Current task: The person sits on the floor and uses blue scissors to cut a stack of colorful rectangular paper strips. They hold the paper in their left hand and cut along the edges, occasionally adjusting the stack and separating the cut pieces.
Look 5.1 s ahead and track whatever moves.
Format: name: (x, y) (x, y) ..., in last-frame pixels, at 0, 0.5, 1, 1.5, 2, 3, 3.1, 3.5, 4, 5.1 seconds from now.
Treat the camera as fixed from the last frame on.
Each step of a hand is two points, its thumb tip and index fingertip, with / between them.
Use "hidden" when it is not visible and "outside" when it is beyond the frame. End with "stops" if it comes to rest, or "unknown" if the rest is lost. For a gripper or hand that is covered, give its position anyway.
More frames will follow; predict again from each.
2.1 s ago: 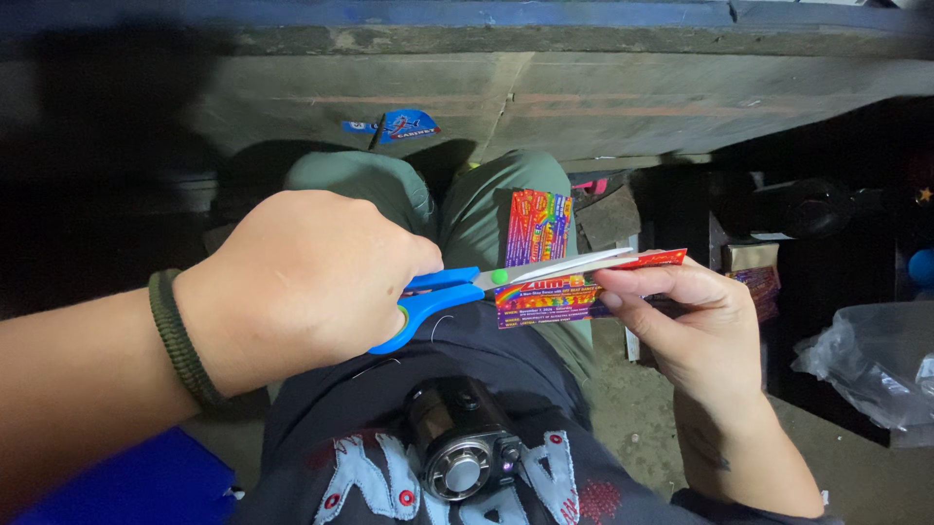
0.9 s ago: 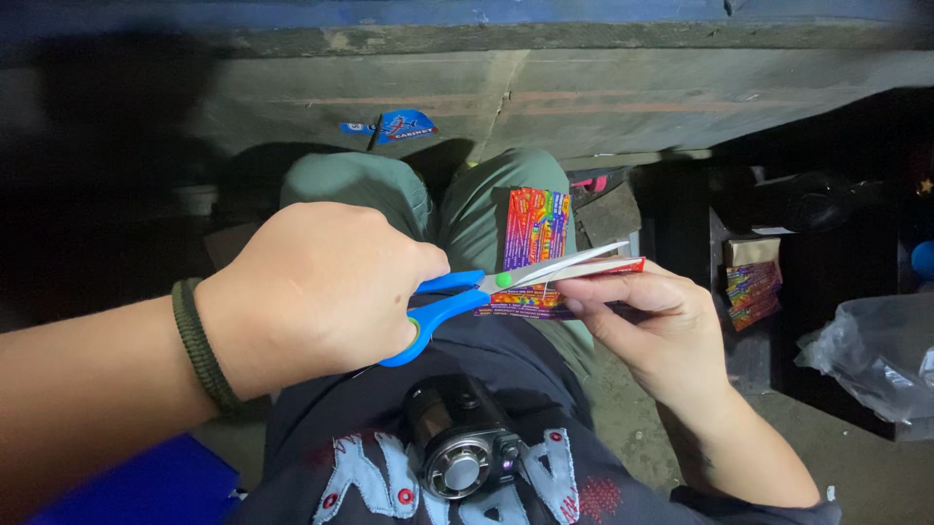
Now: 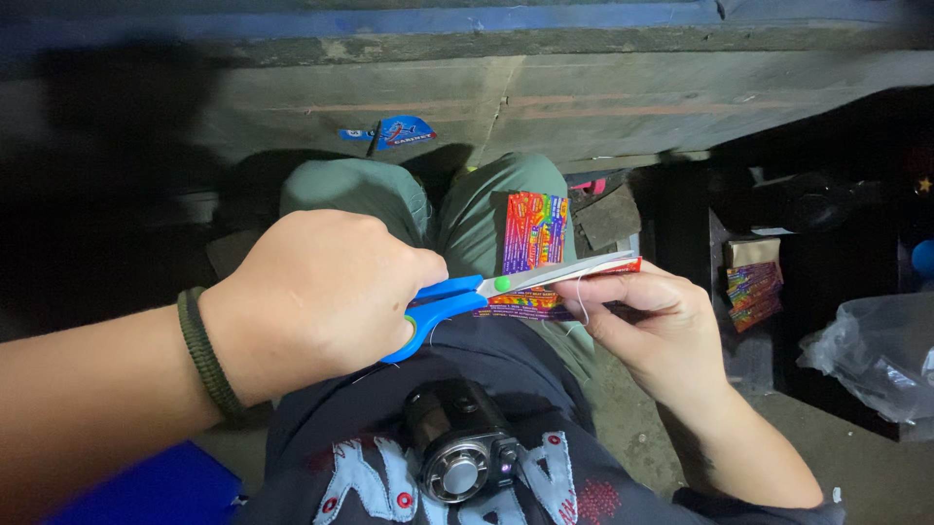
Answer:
blue-handled scissors: (489, 287) (492, 283) (488, 285) (444, 221) (431, 266) (476, 274) (475, 274) (475, 275) (408, 171) (420, 152)
colorful printed paper ticket: (550, 295) (530, 301) (526, 303) (554, 256) (550, 252) (518, 286) (519, 288) (520, 290) (527, 272) (492, 194)
left hand: (401, 315)/(409, 311) (407, 319)/(424, 294) (400, 311)/(427, 293) (409, 305)/(382, 272) (358, 324)/(346, 305) (400, 315)/(406, 294) (406, 319)/(408, 294) (391, 311)/(405, 293) (433, 276)/(420, 235) (448, 211)/(440, 188)
right hand: (581, 310)/(565, 288) (560, 308)/(548, 288) (559, 309)/(543, 288) (575, 258)/(566, 235) (571, 259)/(560, 231) (553, 299)/(532, 272) (552, 300)/(533, 273) (553, 304)/(531, 274) (554, 276)/(538, 249) (590, 228)/(609, 220)

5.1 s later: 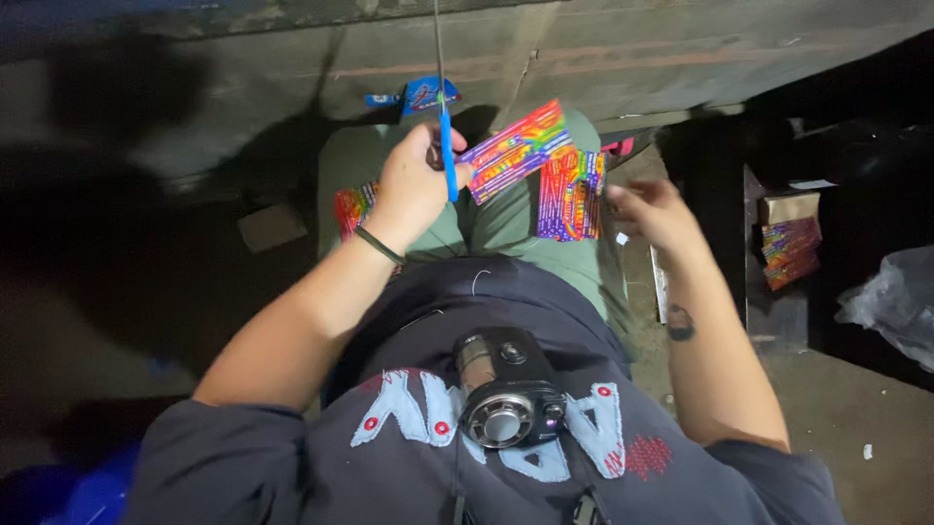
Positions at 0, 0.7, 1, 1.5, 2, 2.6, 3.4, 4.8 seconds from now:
blue-handled scissors: (444, 111) (509, 166) (471, 153) (306, 214) (346, 204) (311, 193) (288, 158) (337, 109)
colorful printed paper ticket: (515, 152) (548, 156) hidden hidden hidden hidden hidden hidden
stack of colorful paper tickets: (571, 195) (577, 172) (573, 190) (536, 202) stops
colorful printed paper ticket: hidden (371, 231) (371, 231) (371, 231) (391, 229) (404, 220) (366, 271) (438, 262)
left hand: (472, 170)/(464, 147) (523, 201)/(516, 175) (498, 197)/(487, 167) (357, 236)/(322, 221) (386, 235)/(352, 218) (366, 234)/(343, 207) (342, 214)/(317, 178) (400, 181)/(379, 148)
right hand: (614, 192)/(633, 186) (585, 186)/(572, 173) (598, 194)/(618, 177) (614, 194)/(683, 149) (413, 236)/(443, 219) (434, 224)/(438, 221) (431, 270)/(423, 252) (479, 240)/(462, 208)

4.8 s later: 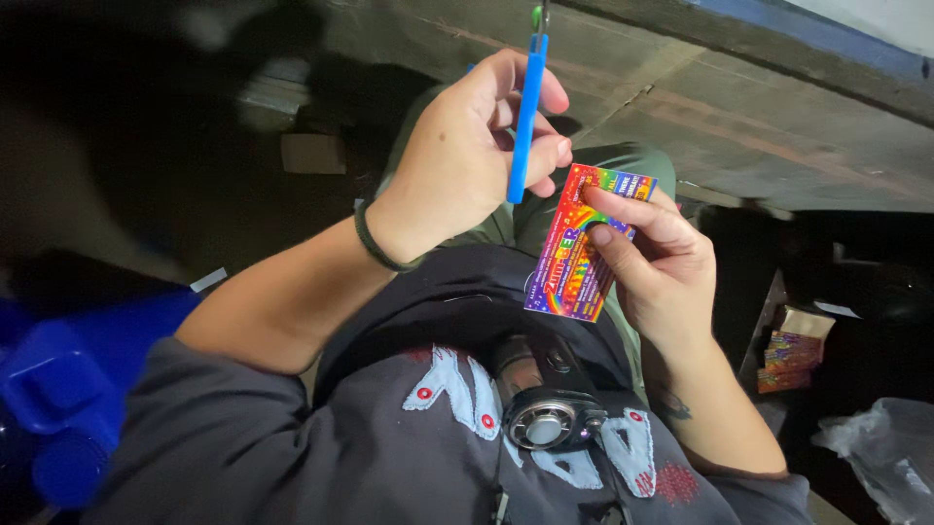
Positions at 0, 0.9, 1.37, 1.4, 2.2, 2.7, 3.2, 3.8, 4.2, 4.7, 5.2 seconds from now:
blue-handled scissors: (537, 47) (557, 191) (584, 210) (585, 209) (581, 218) (579, 221) stops
colorful printed paper ticket: (588, 244) (671, 267) (667, 278) (667, 277) (668, 284) stops
left hand: (564, 147)/(555, 105) (473, 240)/(480, 201) (474, 244)/(482, 218) (474, 245)/(482, 221) (475, 252)/(471, 229) (478, 239)/(469, 226) (477, 234)/(471, 227) (479, 230)/(470, 225) (485, 226)/(476, 223) stops
right hand: (595, 235)/(595, 197) (677, 261)/(662, 220) (673, 279)/(658, 242) (672, 280)/(658, 243) (674, 301)/(651, 249) (672, 297)/(649, 250) (677, 300)/(651, 250) (675, 303)/(649, 253) (671, 303)/(646, 254) (663, 299)/(635, 252) (663, 301)/(634, 254)

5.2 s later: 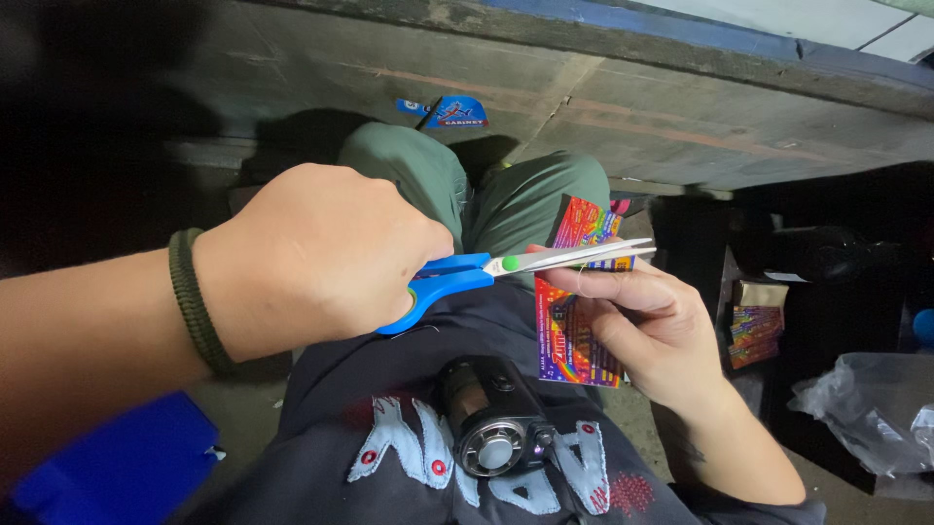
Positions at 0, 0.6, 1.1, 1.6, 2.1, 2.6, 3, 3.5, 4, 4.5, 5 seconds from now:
blue-handled scissors: (496, 267) (502, 258) (510, 152) (529, 148) (482, 105) (619, 158) (496, 248) (498, 256) stops
colorful printed paper ticket: (582, 318) (587, 312) (581, 233) (579, 234) (591, 190) (600, 306) (596, 302) (584, 310) stops
left hand: (397, 287)/(394, 285) (406, 306)/(400, 294) (525, 245)/(527, 196) (541, 240)/(539, 193) (518, 198)/(508, 152) (548, 254)/(543, 200) (403, 279)/(405, 260) (392, 293)/(400, 267) (396, 302)/(399, 281) (403, 285)/(407, 272) (406, 275)/(406, 277)
right hand: (596, 318)/(558, 279) (601, 314)/(562, 270) (604, 227)/(618, 147) (614, 226)/(645, 149) (600, 288)/(651, 211) (581, 295)/(574, 266) (580, 289)/(578, 257) (569, 303)/(564, 270) stops

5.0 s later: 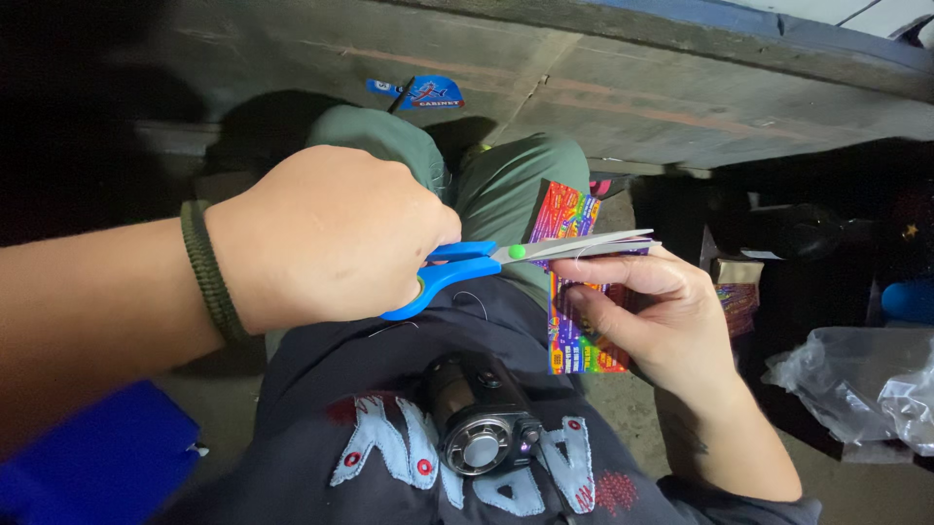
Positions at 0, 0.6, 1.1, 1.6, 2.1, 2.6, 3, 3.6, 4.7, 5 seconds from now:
blue-handled scissors: (504, 255) (511, 258) (511, 259) (509, 261) (510, 260) (507, 260) (507, 242) (544, 116) (423, 101) (338, 104)
stack of colorful paper tickets: (562, 220) (562, 220) (562, 220) (562, 220) (562, 220) (562, 220) (562, 220) (562, 220) (578, 190) (555, 161)
colorful printed paper ticket: (593, 308) (586, 311) (584, 312) (583, 312) (584, 314) (579, 313) (580, 304) (564, 207) (516, 104) hidden
left hand: (402, 271)/(401, 274) (407, 286)/(405, 282) (410, 287)/(416, 277) (405, 283)/(405, 282) (410, 283)/(417, 276) (409, 281)/(421, 277) (413, 281)/(422, 268) (533, 185)/(536, 133) (472, 131)/(451, 106) (410, 160)/(389, 133)
right hand: (574, 302)/(565, 269) (567, 304)/(555, 273) (563, 305)/(547, 273) (562, 307)/(546, 275) (562, 306)/(546, 274) (559, 304)/(541, 270) (560, 296)/(544, 272) (608, 191)/(656, 118) (573, 192)/(556, 170) (553, 172)/(554, 144)

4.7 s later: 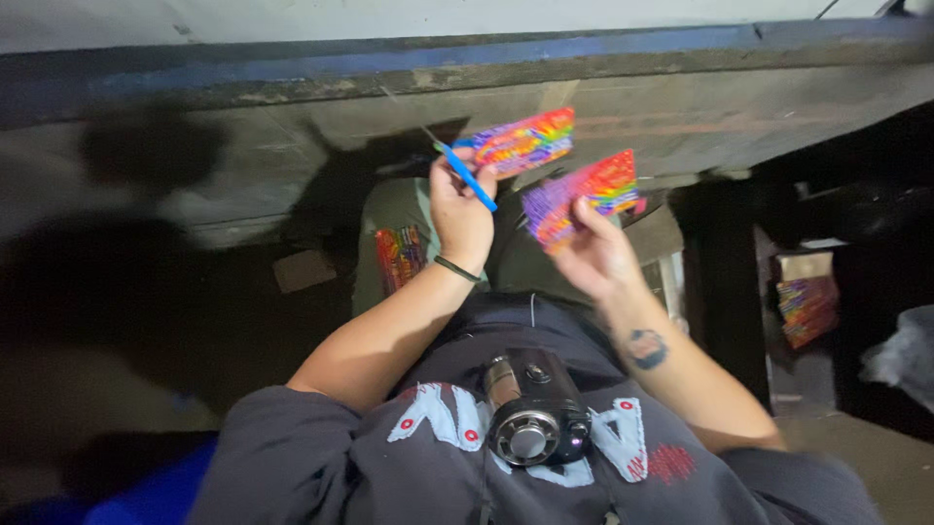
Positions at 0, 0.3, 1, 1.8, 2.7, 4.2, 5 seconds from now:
blue-handled scissors: (448, 155) (384, 166) (338, 246) (334, 244) (379, 194) (444, 248) (451, 247)
stack of colorful paper tickets: (584, 198) (558, 178) (544, 257) stops
colorful printed paper ticket: (404, 258) (404, 258) (404, 258) (433, 251) (472, 227) (574, 282) (576, 282)
left hand: (490, 170)/(470, 155) (442, 198)/(424, 181) (372, 273)/(339, 262) (370, 266)/(338, 257) (414, 250)/(387, 205) (372, 299)/(368, 279) (369, 296)/(376, 284)
right hand: (582, 203)/(565, 189) (563, 190)/(561, 168) (517, 249)/(541, 207) (429, 256)/(441, 260) (544, 199)/(538, 179) (537, 286)/(531, 253) (541, 285)/(532, 252)

